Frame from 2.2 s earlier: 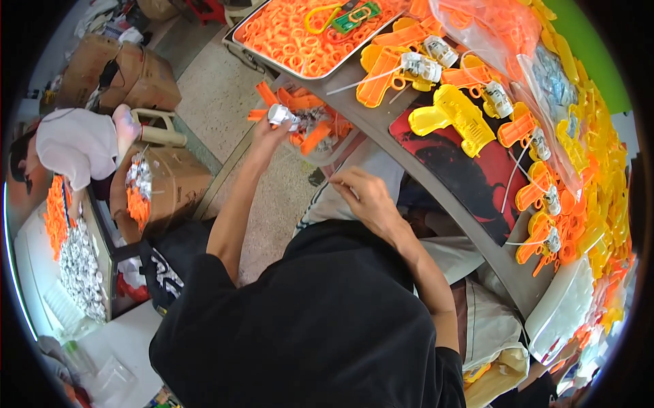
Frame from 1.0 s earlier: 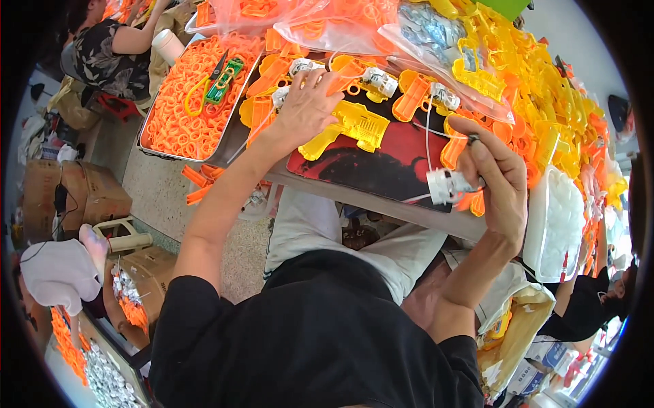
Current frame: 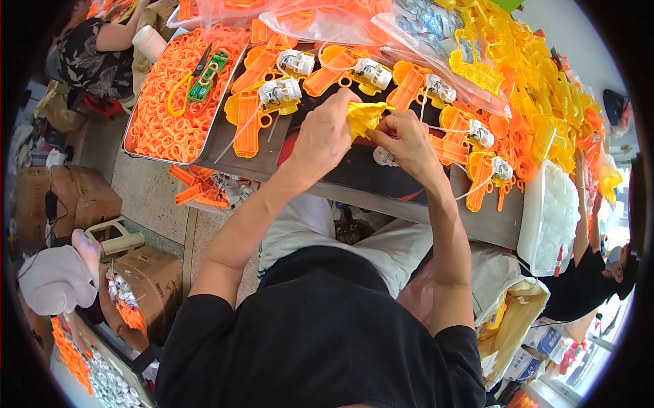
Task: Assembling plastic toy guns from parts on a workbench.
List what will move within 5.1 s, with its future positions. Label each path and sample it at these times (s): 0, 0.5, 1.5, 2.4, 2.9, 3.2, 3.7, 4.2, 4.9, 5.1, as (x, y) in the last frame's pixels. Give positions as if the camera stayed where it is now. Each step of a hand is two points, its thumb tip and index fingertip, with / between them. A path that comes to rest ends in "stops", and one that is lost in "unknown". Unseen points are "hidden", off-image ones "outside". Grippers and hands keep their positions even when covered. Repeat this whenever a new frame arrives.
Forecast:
yellow toy gun shell half: (365, 116) (361, 124) (378, 126) (350, 117) (350, 117) (350, 117) (338, 107) (352, 113) (346, 127) (349, 129)
white motor mechanism with tube: (384, 156) (384, 156) (384, 156) (380, 153) (376, 149) (373, 147) (366, 165) stops
orange battery grip piece: (448, 150) (448, 150) (439, 144) (346, 142) (335, 129) (331, 124) (331, 127) (331, 127) (324, 124) (330, 124)
left hand: (346, 120)/(352, 103) (350, 130)/(351, 114) (379, 128)/(385, 115) (335, 157)/(337, 122) (324, 142)/(325, 111) (330, 138)/(327, 111) (331, 141)/(329, 126) (330, 142)/(330, 125) (325, 134)/(326, 121) (331, 134)/(329, 119)
right hand: (371, 134)/(380, 136) (363, 135)/(372, 132) (448, 152)/(452, 145) (366, 162)/(389, 136) (365, 140)/(370, 129) (364, 133)/(371, 124) (357, 121)/(352, 111) (354, 160)/(370, 125) (358, 131)/(355, 117) (360, 134)/(358, 124)

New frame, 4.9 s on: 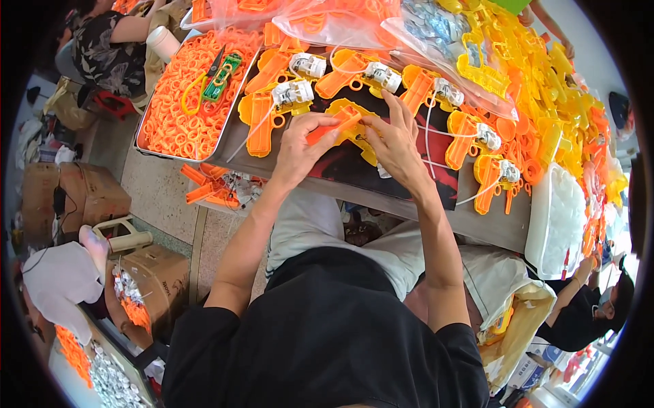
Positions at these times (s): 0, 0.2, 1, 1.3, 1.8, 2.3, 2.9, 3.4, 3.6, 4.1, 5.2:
yellow toy gun shell half: (356, 128) (359, 130) (372, 134) (375, 132) (375, 138) (376, 138) (370, 140) (371, 142) (372, 135) (385, 121) (385, 116)
white motor mechanism with tube: (383, 169) (383, 169) (397, 154) (399, 144) (397, 129) (394, 114) (382, 117) (380, 121) (375, 113) (391, 104) (386, 101)
orange battery grip piece: (334, 124) (339, 124) (345, 127) (350, 126) (350, 127) (321, 149) (317, 151) (319, 154) (321, 147) (330, 134) (337, 133)
left hand: (335, 135)/(336, 123) (341, 136)/(339, 120) (358, 129)/(362, 121) (363, 142)/(361, 134) (360, 135)/(361, 125) (368, 125)/(377, 98) (363, 127)/(368, 97) (369, 126)/(376, 99) (363, 122)/(370, 95) (365, 112)/(376, 86) (363, 109)/(374, 83)
right hand: (367, 133)/(364, 119) (369, 135)/(367, 126) (389, 170)/(391, 143) (408, 129)/(411, 122) (402, 127)/(398, 138) (389, 165)/(402, 151) (372, 145)/(374, 138) (369, 154)/(390, 121) (366, 159)/(391, 114) (371, 139)/(400, 96) (375, 135)/(392, 109)

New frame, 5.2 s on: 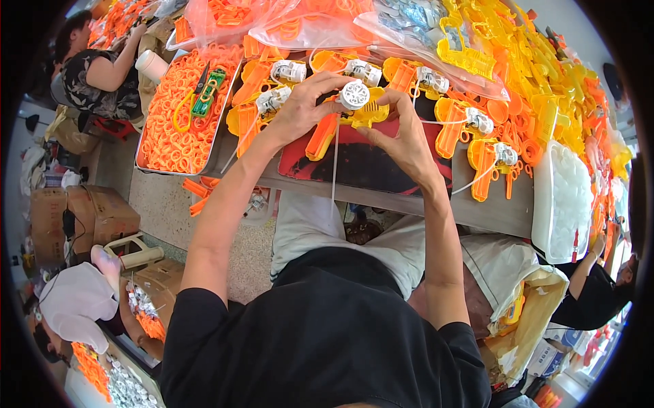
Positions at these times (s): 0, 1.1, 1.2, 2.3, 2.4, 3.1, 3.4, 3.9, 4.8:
yellow toy gun shell half: (363, 112) (359, 141) (363, 147) (353, 117) (359, 119) (361, 114) (362, 115) (365, 120) (336, 111)
white motor mechanism with tube: (354, 97) (369, 122) (372, 130) (371, 121) (378, 122) (379, 120) (379, 121) (380, 121) (363, 121)
orange battery grip piece: (323, 135) (320, 149) (322, 156) (335, 124) (343, 120) (344, 152) (344, 152) (337, 148) (327, 123)
orange ring trigger: hidden hidden hidden (426, 154) (389, 163) (358, 143) hidden hidden hidden
left hand: (346, 108)/(354, 80) (353, 131)/(364, 110) (354, 134)/(365, 113) (343, 139)/(339, 127) (344, 134)/(341, 126) (355, 124)/(352, 114) (357, 125)/(352, 112) (357, 125)/(351, 110) (355, 146)/(359, 134)
right hand: (360, 132)/(375, 104) (363, 151)/(387, 114) (375, 154)/(397, 119) (440, 160)/(445, 154) (392, 168)/(397, 161) (356, 153)/(360, 138) (357, 153)/(360, 138) (359, 162)/(356, 140) (366, 133)/(369, 116)

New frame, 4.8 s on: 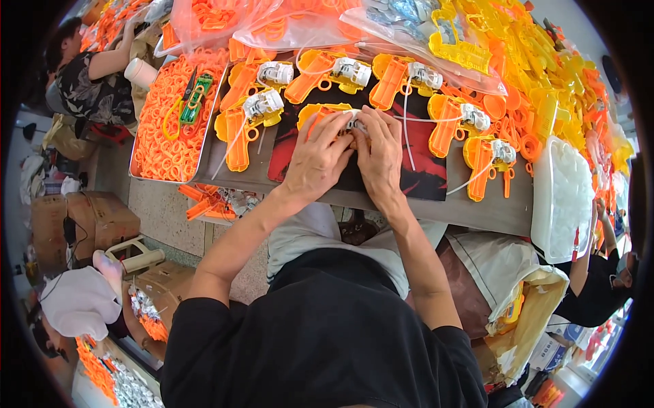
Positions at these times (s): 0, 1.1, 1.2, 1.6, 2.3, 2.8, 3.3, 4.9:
yellow toy gun shell half: (325, 112) (347, 134) (341, 134) (331, 126) (427, 136) (406, 129) (409, 123) (409, 123)
white motor mechanism with tube: (354, 122) (364, 127) (357, 128) (357, 130) (441, 132) (433, 135) stops
orange battery grip piece: (317, 124) (322, 119) (315, 123) (318, 133) (401, 137) (394, 140) stops
yellow shell half with cutout: (458, 49) (458, 49) (458, 49) (458, 49) (458, 49) (458, 49) (453, 45) (466, 75)
left hand: (346, 148)/(349, 135) (342, 155)/(350, 125) (337, 155)/(346, 128) (331, 158)/(343, 136) (403, 132)/(417, 112) outside outside outside
right hand: (358, 134)/(360, 116) (376, 148)/(379, 132) (376, 150)/(380, 132) (433, 154)/(437, 136) (453, 143)/(458, 124) (430, 153)/(431, 141) (424, 49)/(423, 28) outside

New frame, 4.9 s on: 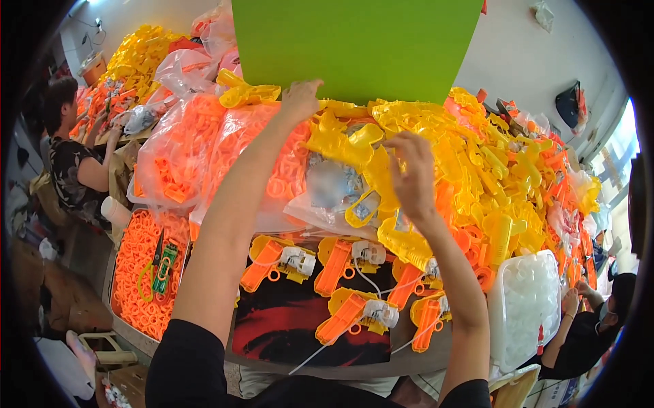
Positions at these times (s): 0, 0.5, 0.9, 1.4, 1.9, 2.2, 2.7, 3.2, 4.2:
yellow toy gun shell half: (356, 306) (356, 306) (356, 306) (372, 281) (367, 288) stops
white motor mechanism with tube: (380, 314) (380, 314) (380, 314) (388, 272) stops
orange battery grip piece: (340, 319) (340, 319) (340, 319) (383, 306) (365, 315) stops
yellow toy gun shell half: (337, 107) (307, 101) (269, 322) (300, 297) (288, 308) (288, 308) (288, 308) (288, 308) (298, 292)
white motor mechanism with tube: hidden hidden hidden hidden hidden (194, 334) (187, 355) (224, 374) outside
left hand: (313, 95)/(317, 87) (267, 127)/(271, 124) (228, 312)/(240, 309) (293, 327)/(302, 318) (217, 347)/(212, 341) (200, 338)/(191, 328) (173, 357)/(189, 350) (211, 364)/(225, 357) (281, 285)/(272, 270)
right hand: (391, 157)/(389, 143) (378, 172)/(372, 162) (343, 282)/(341, 260) (381, 306)/(362, 297) (350, 335)/(340, 325) (329, 352)/(316, 348) (243, 384)/(231, 377) (249, 378)/(233, 372) (374, 358)/(364, 348)

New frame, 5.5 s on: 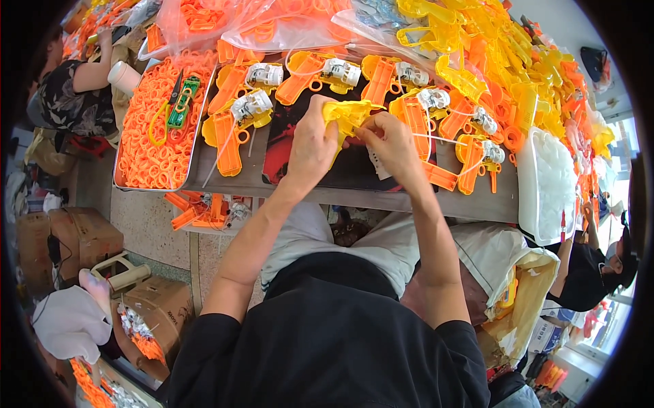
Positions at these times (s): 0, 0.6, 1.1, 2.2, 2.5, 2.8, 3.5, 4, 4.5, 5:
yellow toy gun shell half: (345, 116) (327, 121) (341, 120) (334, 112) (332, 115) (333, 114) (333, 112) (328, 112) stops
white motor mechanism with tube: (380, 163) (380, 163) (380, 163) (380, 163) (380, 163) (380, 163) (380, 163) (380, 163) (380, 163) (340, 148)
orange battery grip piece: (439, 176) (391, 166) (407, 148) (410, 106) (402, 101) (402, 100) (393, 95) (342, 107) (311, 140) (308, 129)
left hand: (336, 123)/(334, 107) (327, 136)/(322, 128) (333, 131)/(327, 129) (348, 113)/(341, 108) (352, 112)/(349, 104) (355, 111)/(353, 104) (351, 117)/(351, 105) (332, 165)/(342, 160) (318, 149)/(305, 116) (306, 149)/(305, 128)
right hand: (358, 131)/(365, 130) (380, 141)/(390, 128) (427, 166)/(435, 147) (429, 113)/(436, 100) (424, 110)/(430, 95) (421, 108)/(429, 94) (408, 103)/(411, 89) (346, 150)/(335, 137) (366, 156)/(372, 141) (343, 143)/(363, 139)

